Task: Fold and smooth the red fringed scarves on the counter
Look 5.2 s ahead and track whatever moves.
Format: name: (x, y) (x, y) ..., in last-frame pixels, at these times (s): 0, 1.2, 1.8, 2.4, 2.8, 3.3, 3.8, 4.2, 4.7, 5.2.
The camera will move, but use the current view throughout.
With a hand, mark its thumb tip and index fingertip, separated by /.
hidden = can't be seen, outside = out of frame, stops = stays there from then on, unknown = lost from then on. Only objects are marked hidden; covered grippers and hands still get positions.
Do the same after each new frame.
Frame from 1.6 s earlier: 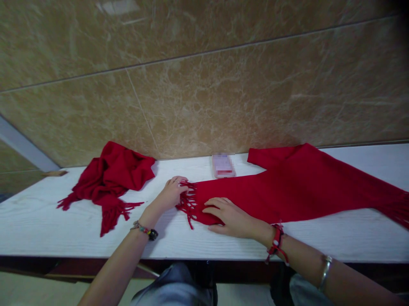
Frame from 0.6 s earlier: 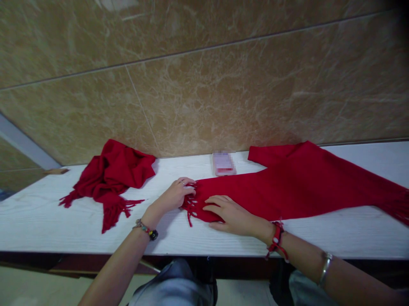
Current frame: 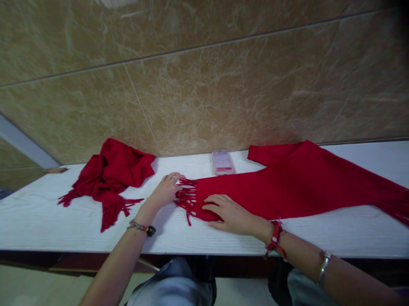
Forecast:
red fringed scarf: (288, 189) (288, 189) (293, 190) (298, 190) (298, 190) (293, 189) (290, 187) (282, 184) (276, 188) (277, 186)
left hand: (176, 189)/(182, 193) (185, 218)/(196, 214) (206, 212)/(204, 202) (187, 208)/(192, 196) (176, 215)/(184, 214) (195, 211)/(201, 197) unknown
right hand: (209, 224)/(202, 210) (210, 223)/(203, 214) (213, 207)/(208, 204) (213, 208)/(208, 205) (212, 224)/(211, 225) (224, 218)/(215, 199) (236, 202)/(230, 184) (245, 200)/(241, 184) (271, 224)/(263, 221) (263, 219)/(258, 219)

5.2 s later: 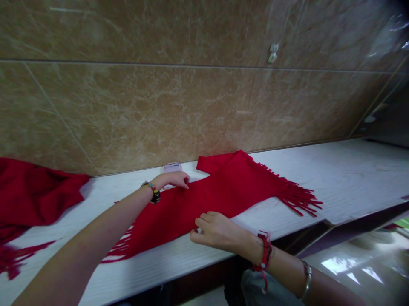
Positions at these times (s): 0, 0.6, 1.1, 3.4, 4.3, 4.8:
red fringed scarf: (214, 196) (210, 196) (245, 174) (162, 158) (127, 229) (127, 227)
left hand: (186, 189)/(187, 188) (183, 185)/(186, 182) (230, 138)/(231, 136) (158, 139)/(162, 133) (114, 203)/(123, 192) (112, 212)/(121, 199)
right hand: (198, 233)/(194, 234) (198, 227)/(197, 230) (280, 163)/(271, 163) (182, 147)/(175, 133) (148, 205)/(128, 200) (163, 207)/(160, 212)

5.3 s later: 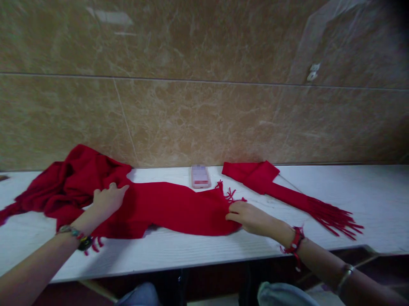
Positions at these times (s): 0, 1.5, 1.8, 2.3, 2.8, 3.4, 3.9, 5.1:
right hand: (236, 219)/(228, 222) (252, 199)/(247, 202) (238, 216)/(233, 218) (249, 214)/(244, 217) (262, 213)/(262, 218) (261, 205)/(259, 210) (246, 198)/(243, 201) (255, 203)/(253, 207)

